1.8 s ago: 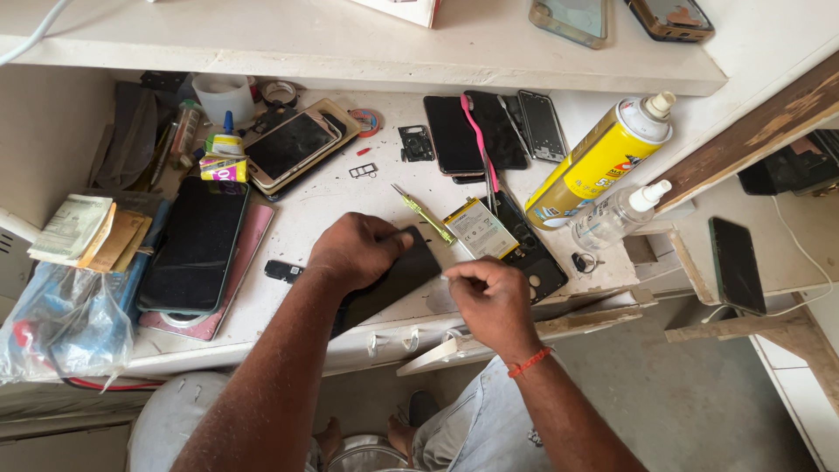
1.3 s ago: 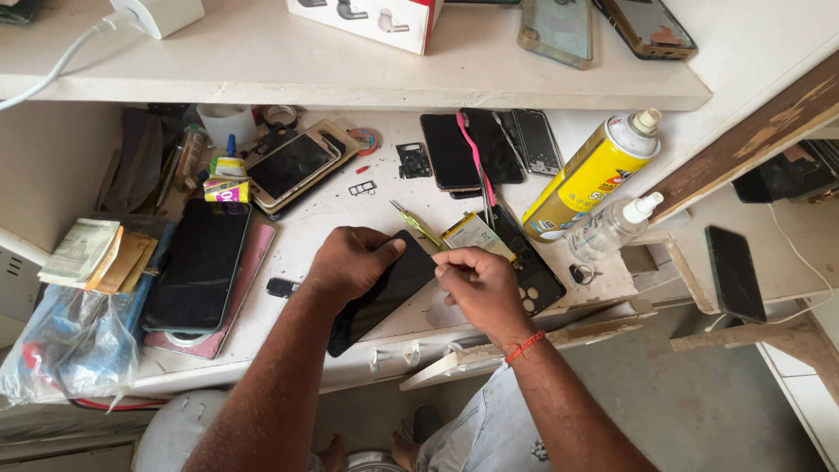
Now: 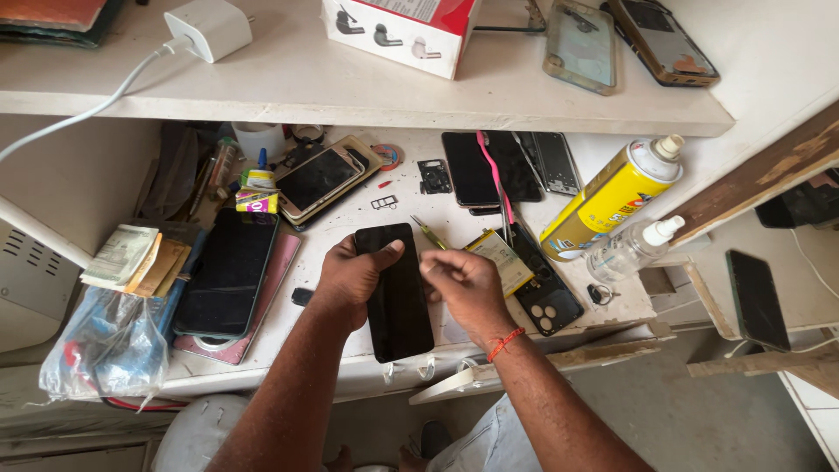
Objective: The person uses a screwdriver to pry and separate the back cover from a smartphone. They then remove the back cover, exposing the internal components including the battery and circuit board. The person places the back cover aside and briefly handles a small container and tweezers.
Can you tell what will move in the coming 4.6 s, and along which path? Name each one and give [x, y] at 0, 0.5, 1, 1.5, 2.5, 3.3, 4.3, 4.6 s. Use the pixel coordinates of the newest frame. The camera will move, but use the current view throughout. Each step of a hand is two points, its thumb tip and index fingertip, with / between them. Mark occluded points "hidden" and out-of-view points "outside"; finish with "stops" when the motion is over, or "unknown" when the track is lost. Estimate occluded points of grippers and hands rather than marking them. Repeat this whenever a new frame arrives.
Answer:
small thin metal pry blade: hidden [420, 230] [414, 230] [413, 241] [422, 281] [428, 314] hidden hidden
right hand: [426, 268]/[421, 259] [424, 232]/[422, 227] [419, 233]/[415, 229] [419, 245]/[415, 241] [425, 286]/[424, 281] [432, 316]/[430, 311] [442, 376]/[441, 374] [462, 307]/[460, 306]

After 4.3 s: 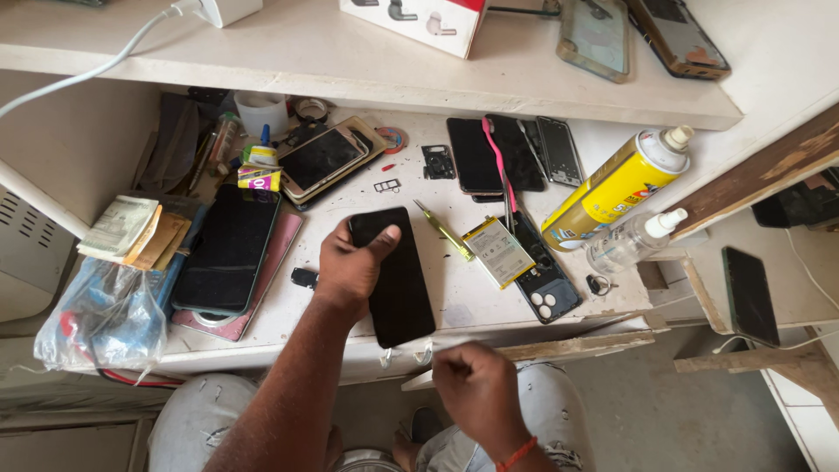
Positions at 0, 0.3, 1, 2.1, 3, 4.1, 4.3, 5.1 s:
small thin metal pry blade: hidden hidden [417, 212] [415, 214] [421, 267] [431, 339] [431, 344] [415, 217]
right hand: [438, 361]/[437, 359] [460, 294]/[459, 293] [419, 215]/[416, 208] [420, 220]/[416, 214] [427, 269]/[424, 262] [438, 338]/[435, 334] [438, 349]/[436, 344] [423, 220]/[417, 218]

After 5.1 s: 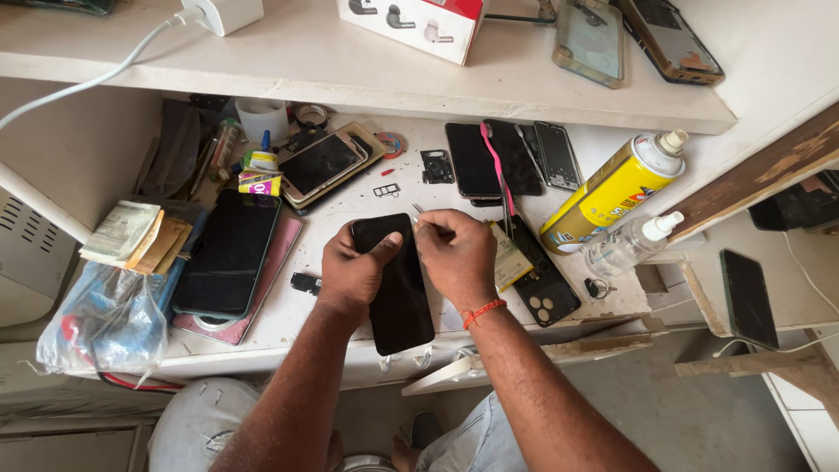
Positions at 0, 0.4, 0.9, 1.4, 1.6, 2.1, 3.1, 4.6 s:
small thin metal pry blade: [414, 222] [414, 217] [414, 217] [413, 221] [413, 230] [414, 243] [418, 267] [432, 337]
right hand: [422, 225]/[416, 222] [419, 222]/[414, 223] [419, 222]/[415, 219] [417, 226]/[414, 223] [417, 231]/[416, 229] [419, 246]/[416, 244] [423, 268]/[419, 265] [435, 339]/[433, 334]

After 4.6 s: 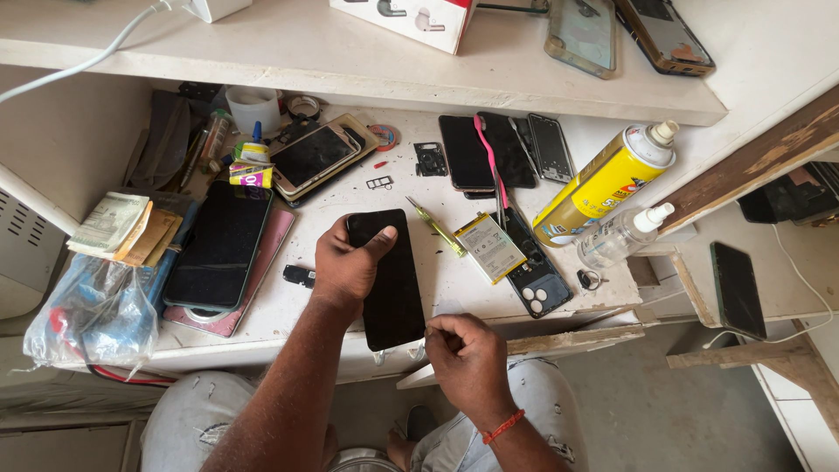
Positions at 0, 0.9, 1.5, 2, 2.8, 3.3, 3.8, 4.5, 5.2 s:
black smartphone: [387, 281] [388, 281] [388, 274] [391, 281] [385, 270] [387, 230] [388, 254] [359, 239] [356, 240]
small thin metal pry blade: [426, 329] [426, 338] [403, 384] [430, 234] [432, 233] [432, 232] [431, 235] [429, 238] [427, 246]
left hand: [395, 230]/[381, 224] [396, 230]/[383, 224] [390, 224]/[383, 217] [398, 233]/[386, 223] [372, 218]/[366, 216] [366, 191]/[360, 185] [405, 257]/[402, 251] [376, 245]/[368, 228] [372, 245]/[366, 230]
right hand: [430, 331]/[427, 326] [431, 339]/[427, 336] [415, 385]/[413, 388] [438, 242]/[435, 234] [439, 276]/[429, 267] [440, 239]/[434, 227] [441, 235]/[432, 225] [432, 248]/[436, 233] [435, 255]/[432, 243]

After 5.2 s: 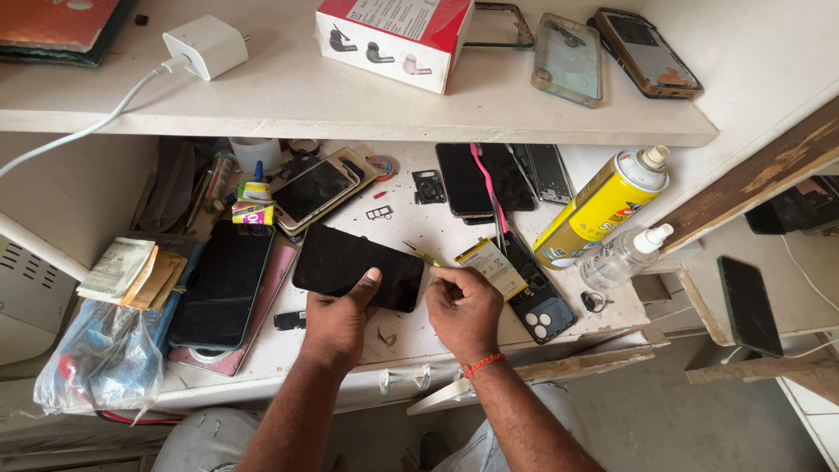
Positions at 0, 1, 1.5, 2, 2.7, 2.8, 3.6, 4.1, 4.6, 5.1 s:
small thin metal pry blade: [430, 271] [428, 267] [428, 273] [425, 282] [420, 304] [419, 305] [432, 267] [431, 278] [425, 301] hidden
right hand: [437, 281]/[434, 269] [434, 275]/[430, 268] [433, 275]/[430, 270] [431, 284]/[427, 283] [424, 305]/[423, 309] [425, 308]/[422, 311] [435, 274]/[435, 270] [432, 282]/[430, 280] [429, 304]/[427, 306] [427, 315]/[425, 318]

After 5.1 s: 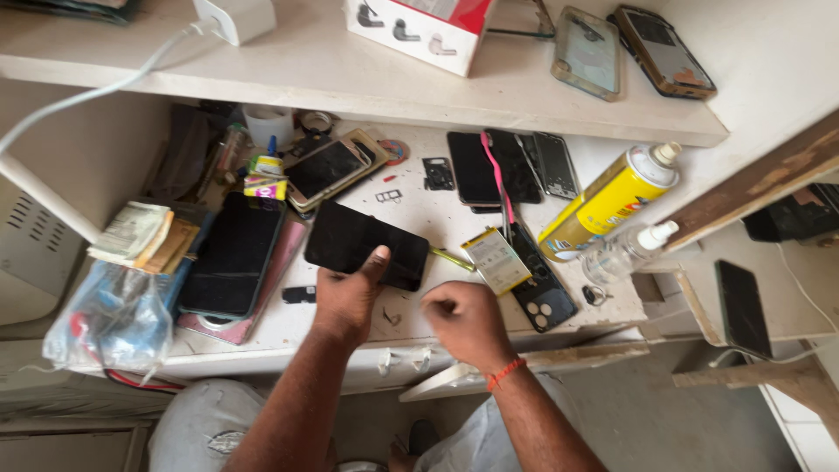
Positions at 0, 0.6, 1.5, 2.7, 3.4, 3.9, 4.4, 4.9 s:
black smartphone: [367, 245] [372, 251] [401, 261] [398, 277] [401, 280] [402, 278] [400, 275] [396, 270]
phone screen panel with teal backing: hidden hidden hidden hidden [406, 281] [410, 282] [422, 291] [434, 310]
left hand: [384, 250]/[376, 237] [340, 233]/[379, 235] [296, 233]/[406, 255] [386, 256]/[415, 263] [385, 255]/[419, 271] [386, 254]/[419, 279] [384, 257]/[416, 274] [379, 251]/[414, 270]
right hand: [428, 301]/[426, 303] [442, 281]/[449, 264] [446, 236]/[444, 219] [413, 246]/[432, 213] [407, 261]/[442, 221] [416, 259]/[450, 224] [442, 235]/[462, 231] [438, 284]/[473, 234]

